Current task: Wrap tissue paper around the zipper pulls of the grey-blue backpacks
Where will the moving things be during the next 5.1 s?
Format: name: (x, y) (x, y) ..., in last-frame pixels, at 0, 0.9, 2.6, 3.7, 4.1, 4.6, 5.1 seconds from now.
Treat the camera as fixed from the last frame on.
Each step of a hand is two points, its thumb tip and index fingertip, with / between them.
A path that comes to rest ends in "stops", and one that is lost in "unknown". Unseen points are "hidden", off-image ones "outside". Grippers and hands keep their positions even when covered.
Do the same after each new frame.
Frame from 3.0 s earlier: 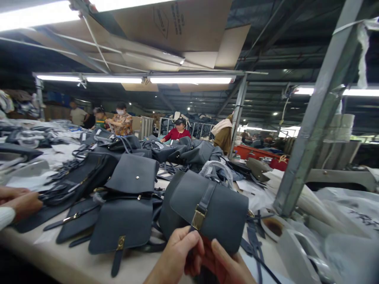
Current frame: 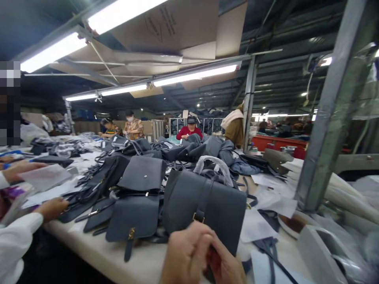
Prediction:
grey-blue backpack with gold buckle: (204, 211) (199, 227) (198, 221) (198, 224) (199, 224) (201, 227) (201, 231)
left hand: (209, 236)/(218, 250) (169, 244)/(175, 250) (188, 241)/(214, 259) (191, 250)/(208, 261) (193, 252)/(207, 253) (195, 258)/(212, 270) (222, 276)/outside
right hand: (206, 227)/(201, 234) (199, 248)/(197, 246) unknown

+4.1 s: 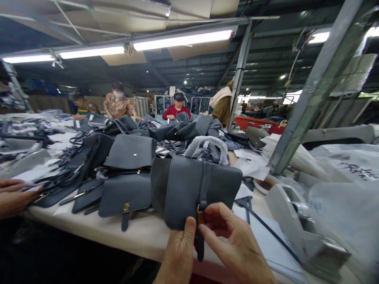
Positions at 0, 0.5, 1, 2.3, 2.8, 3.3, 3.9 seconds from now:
grey-blue backpack with gold buckle: (197, 192) (199, 194) (199, 197) (200, 192) (202, 190) (206, 194) (203, 193)
left hand: (194, 215)/(203, 214) (197, 220)/(208, 226) (221, 229)/(232, 236) (196, 217)/(216, 247) unknown
right hand: (201, 224)/(203, 221) (211, 229)/(205, 227) (226, 236)/(221, 243) (229, 249)/(226, 273) (226, 209)/(223, 205) (229, 216)/(222, 213) (224, 216)/(216, 213)

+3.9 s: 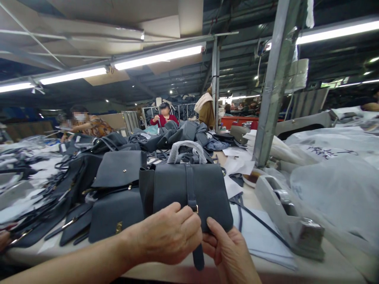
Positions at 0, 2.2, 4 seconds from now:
grey-blue backpack with gold buckle: (187, 199) (169, 197) (174, 198)
left hand: (196, 235)/(190, 237) (135, 230)/(148, 208) (164, 207)/(164, 213)
right hand: (205, 217)/(202, 216) (214, 166)/(213, 162) (169, 189)/(158, 180)

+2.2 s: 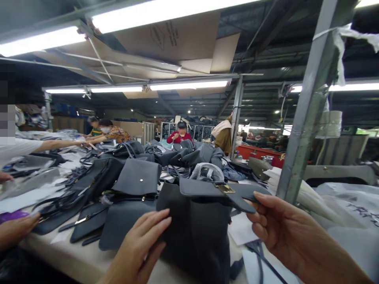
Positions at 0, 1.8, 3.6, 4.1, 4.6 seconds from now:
grey-blue backpack with gold buckle: (198, 221) (198, 222) (199, 226) (207, 209) (209, 208)
left hand: (159, 246)/(175, 226) (186, 230)/(185, 236) (175, 271)/(185, 264) (215, 220)/(222, 222) (268, 247)/(274, 258)
right hand: (247, 200)/(250, 198) (195, 211)/(183, 199) (189, 205)/(185, 209) (231, 246)/(221, 228) (250, 207)/(240, 201)

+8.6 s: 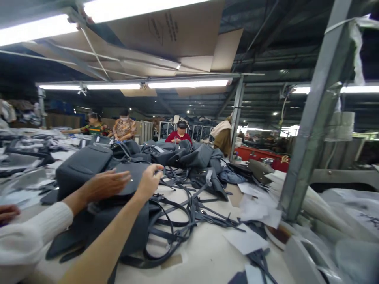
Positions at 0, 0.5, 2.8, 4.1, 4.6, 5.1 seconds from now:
grey-blue backpack with gold buckle: hidden hidden (192, 199) hidden (204, 242) (204, 257)
left hand: (159, 174)/(161, 169) (191, 223)/(197, 223) (168, 189)/(172, 186) unknown

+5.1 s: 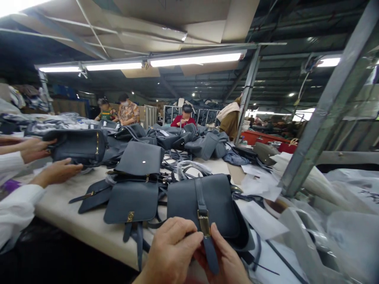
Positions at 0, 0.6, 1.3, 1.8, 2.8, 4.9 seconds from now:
grey-blue backpack with gold buckle: (206, 215) (209, 213) (209, 213) (206, 185) (216, 196) (193, 206)
left hand: (196, 242)/(203, 242) (190, 209)/(192, 219) (194, 231)/(204, 223) (188, 153)/(188, 155) (204, 177)/(202, 178) (233, 219)/(246, 219)
right hand: (209, 223)/(198, 234) (208, 226)/(197, 235) (220, 227)/(202, 237) unknown

